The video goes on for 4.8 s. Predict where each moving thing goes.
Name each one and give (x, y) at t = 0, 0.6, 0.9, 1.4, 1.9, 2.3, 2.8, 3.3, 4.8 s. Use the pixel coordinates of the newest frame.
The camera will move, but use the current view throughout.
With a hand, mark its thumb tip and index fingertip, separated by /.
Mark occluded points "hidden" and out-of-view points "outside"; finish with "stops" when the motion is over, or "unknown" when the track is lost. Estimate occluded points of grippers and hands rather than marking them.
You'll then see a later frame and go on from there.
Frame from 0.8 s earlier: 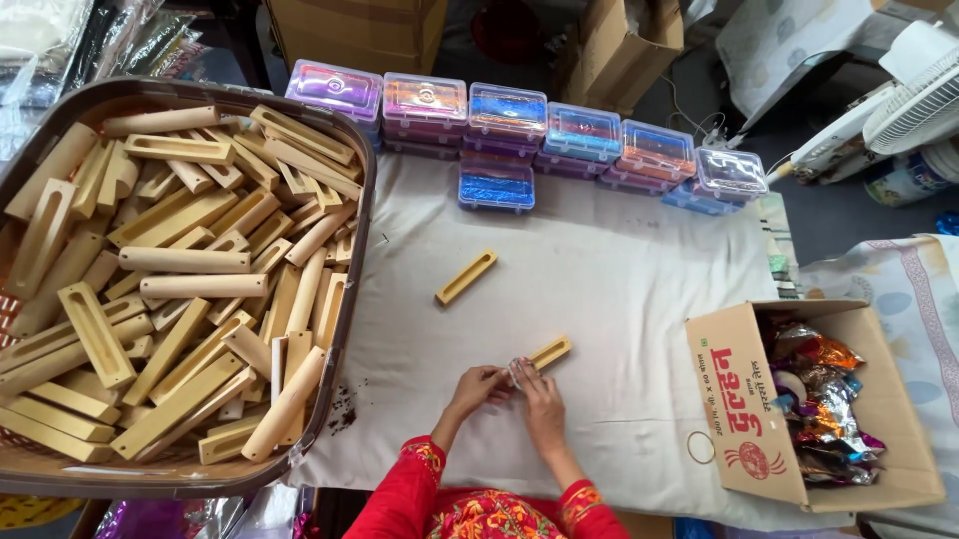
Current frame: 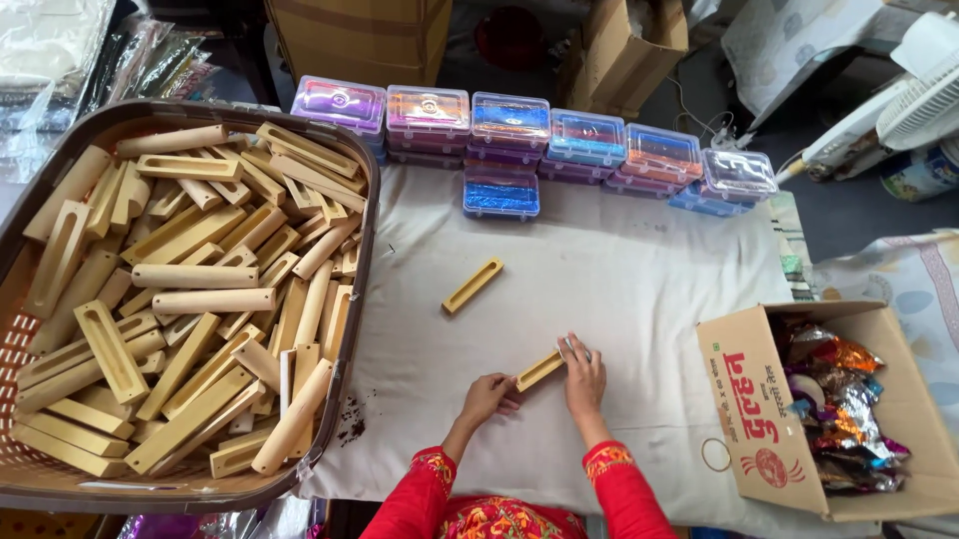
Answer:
slotted wooden holder: (541, 370) (547, 368) (551, 374) (539, 370) (545, 362) (549, 363) (530, 366) (439, 330) (445, 326)
slotted wooden holder: (472, 284) (472, 284) (472, 284) (472, 284) (472, 284) (472, 284) (472, 284) (472, 284) (541, 352)
small crumpled grey cloth: (568, 346) (561, 362) (554, 375) (564, 366) (547, 381) (521, 382) (593, 390) (590, 380) (575, 420)
left hand: (514, 375)/(518, 383) (515, 377)/(520, 381) (516, 378)/(520, 383) (511, 375)/(517, 381) (509, 371)/(511, 376) (507, 373)/(509, 380) (499, 383)/(499, 384) (435, 364)/(424, 354) (507, 357)/(513, 357)
right hand: (574, 366)/(561, 338) (565, 382)/(550, 351) (557, 397)/(546, 361) (572, 376)/(561, 346) (554, 393)/(542, 362) (534, 389)/(528, 372) (602, 388)/(597, 369) (595, 380)/(595, 366) (576, 429)/(579, 409)

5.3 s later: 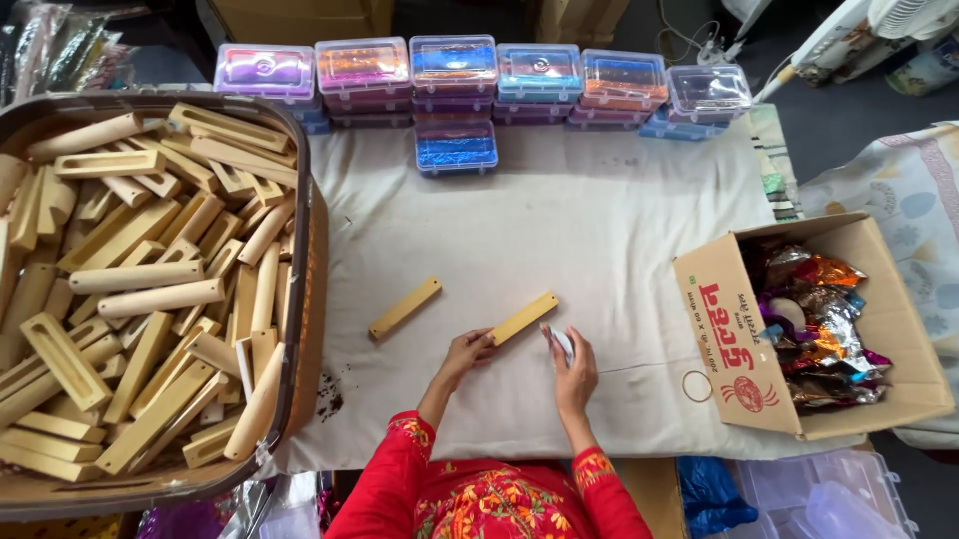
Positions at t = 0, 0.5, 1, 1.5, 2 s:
small crumpled grey cloth: (560, 343) (548, 301) (528, 310) (508, 335) (499, 344)
right hand: (556, 346)/(567, 330) (554, 316)/(539, 296) (539, 324)/(522, 305) (524, 349)/(504, 329) (511, 363)/(495, 341)

